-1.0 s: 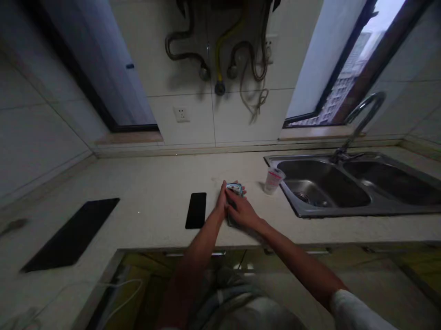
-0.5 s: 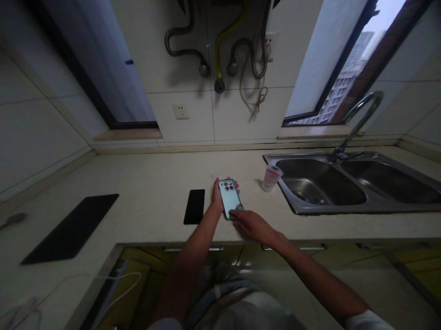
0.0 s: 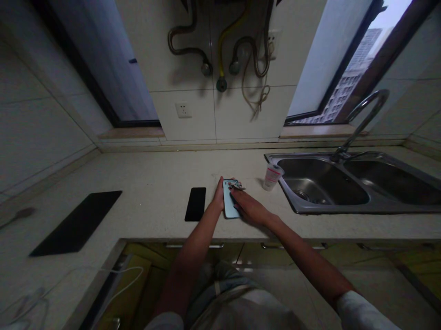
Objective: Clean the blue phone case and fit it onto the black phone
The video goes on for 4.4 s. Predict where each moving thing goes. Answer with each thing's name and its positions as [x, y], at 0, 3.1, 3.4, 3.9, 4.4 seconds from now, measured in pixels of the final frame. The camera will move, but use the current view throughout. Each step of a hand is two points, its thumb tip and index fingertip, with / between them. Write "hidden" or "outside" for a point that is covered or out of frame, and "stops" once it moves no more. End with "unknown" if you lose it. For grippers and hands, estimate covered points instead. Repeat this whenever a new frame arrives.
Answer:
small white wipe: [236, 186] [225, 190] [240, 183] [226, 187] hidden
right hand: [236, 206]/[228, 194] [231, 183]/[232, 185] [240, 175]/[238, 172] [225, 201]/[219, 197] [236, 217]/[234, 199]

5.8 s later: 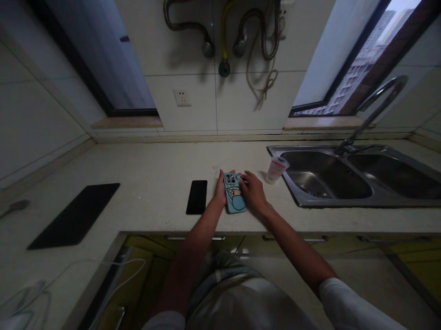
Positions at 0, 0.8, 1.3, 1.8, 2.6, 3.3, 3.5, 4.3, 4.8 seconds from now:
blue cartoon phone case: [234, 193] [228, 182] [232, 190] [235, 193] [236, 198] [231, 189] [231, 189] stops
small white wipe: [242, 182] [222, 185] [242, 202] [247, 192] [225, 176] [231, 212] [241, 209] [232, 195] [241, 196]
left hand: [222, 171]/[235, 170] [213, 172]/[228, 172] [214, 173]/[231, 171] [222, 172]/[238, 172] [221, 171]/[233, 174] [213, 173]/[229, 173] [214, 173]/[230, 173] [218, 172]/[233, 174] [220, 173]/[234, 173]
right hand: [241, 181]/[237, 177] [224, 193]/[218, 191] [248, 212]/[239, 209] [246, 190]/[244, 191] [229, 180]/[223, 178] [239, 216]/[233, 218] [246, 210]/[242, 213] [236, 207]/[229, 205] [240, 215]/[238, 202]

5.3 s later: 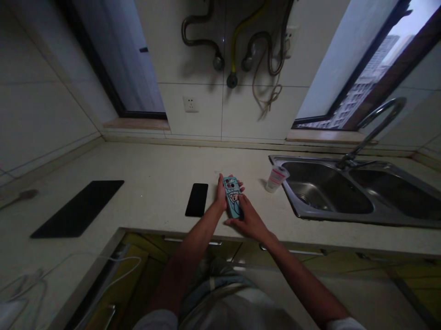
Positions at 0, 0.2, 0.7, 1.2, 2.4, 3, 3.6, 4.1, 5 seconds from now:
blue cartoon phone case: [233, 197] [237, 192] [238, 190] [240, 192] [249, 198] stops
black phone with white back: [197, 200] [197, 200] [197, 200] [197, 200] [200, 194] [209, 191] [227, 185] [229, 192] [228, 191]
small white wipe: [242, 207] [242, 210] [243, 216] [257, 196] [256, 193] [256, 194] [258, 186] [226, 168] [228, 168]
left hand: [221, 174]/[234, 176] [227, 174]/[235, 176] [238, 183]/[247, 184] [237, 178]/[243, 183] [209, 197]/[197, 189] [211, 184]/[213, 184] [215, 171]/[232, 174] stops
right hand: [229, 220]/[236, 194] [236, 208]/[234, 197] [244, 207]/[244, 209] [257, 191]/[257, 194] [255, 192]/[253, 192] [255, 194]/[251, 195] [254, 188]/[253, 181] [229, 178]/[223, 170] [225, 192]/[223, 176]

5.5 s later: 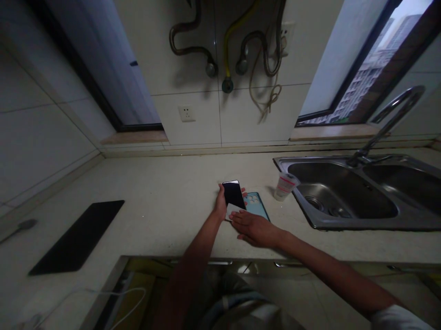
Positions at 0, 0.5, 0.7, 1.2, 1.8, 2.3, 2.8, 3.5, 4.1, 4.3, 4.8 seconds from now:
black phone with white back: [234, 197] [236, 209] [236, 193] [235, 200] [237, 206] [236, 203] [232, 201] [231, 199] [229, 197] [228, 198] [224, 197]
small white wipe: [232, 212] [224, 183] [226, 187] [237, 198] [225, 182] [230, 181] [227, 193] [236, 210] [226, 209] [228, 209] hidden
left hand: [220, 184]/[242, 187] [220, 184]/[236, 182] [217, 184]/[243, 185] [222, 184]/[244, 186] [221, 184]/[241, 185] [219, 184]/[240, 185] [218, 184]/[242, 186] [218, 186]/[237, 186] [215, 187]/[232, 185] [215, 186]/[230, 186] [215, 183]/[226, 187]
right hand: [239, 238]/[229, 223] [226, 201]/[222, 186] [227, 216]/[221, 198] [241, 224]/[234, 208] [226, 196]/[222, 183] [236, 191]/[229, 182] [237, 213]/[221, 203] [247, 226]/[234, 224] [224, 222]/[221, 221] [228, 216]/[226, 214] [230, 215]/[225, 200]

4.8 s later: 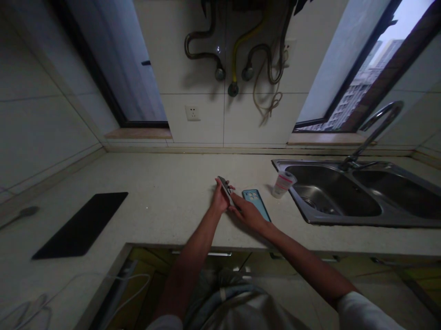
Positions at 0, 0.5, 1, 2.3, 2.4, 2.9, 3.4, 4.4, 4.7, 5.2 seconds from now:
black phone with white back: [227, 192] [231, 197] [228, 197] [232, 201] [231, 198] [226, 196] stops
small white wipe: hidden hidden hidden [222, 189] [222, 198] [235, 208] [231, 207] [236, 203] stops
left hand: [218, 178]/[228, 183] [214, 179]/[231, 178] [216, 179]/[231, 177] [214, 180]/[233, 179] [212, 181]/[231, 179] [208, 182]/[224, 179] stops
right hand: [232, 208]/[227, 194] [240, 200]/[234, 193] [233, 193]/[230, 181] [225, 197]/[217, 197] [226, 204]/[219, 203] [240, 214]/[234, 214] [233, 214]/[230, 214] [238, 210]/[236, 210] [242, 206]/[234, 205] [237, 209]/[237, 209]

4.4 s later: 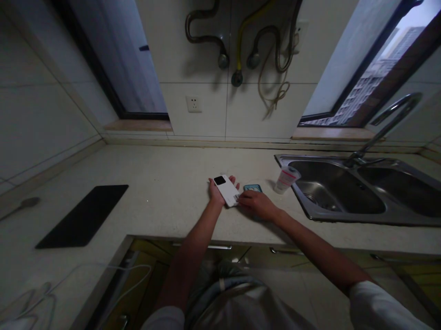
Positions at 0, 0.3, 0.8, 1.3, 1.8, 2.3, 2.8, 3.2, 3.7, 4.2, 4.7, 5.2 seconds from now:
black phone with white back: [227, 191] [227, 190] [226, 191] [227, 191] [226, 190] [232, 195] [233, 201] [234, 198] [233, 197] [234, 199] [234, 204] [227, 190]
small white wipe: [237, 198] [237, 199] [235, 199] [234, 199] [234, 200] [237, 181] [224, 180] [229, 178] [237, 183] [237, 185] [226, 179] [230, 198]
left hand: [210, 178]/[224, 175] [210, 179]/[224, 175] [210, 179]/[223, 175] [209, 179]/[224, 176] [210, 179]/[224, 176] [221, 175]/[236, 179] [222, 175]/[237, 180] [221, 175]/[238, 177] [222, 176]/[240, 180] [224, 175]/[242, 181] [225, 176]/[242, 179] [215, 172]/[229, 171]
right hand: [239, 205]/[237, 205] [243, 201]/[235, 199] [238, 204]/[238, 204] [238, 205]/[238, 205] [237, 205]/[238, 205] [241, 182]/[236, 180] [227, 183]/[223, 180] [232, 183]/[228, 179] [240, 190]/[234, 186] [239, 189]/[233, 184] [228, 196]/[223, 182] [232, 204]/[229, 202]

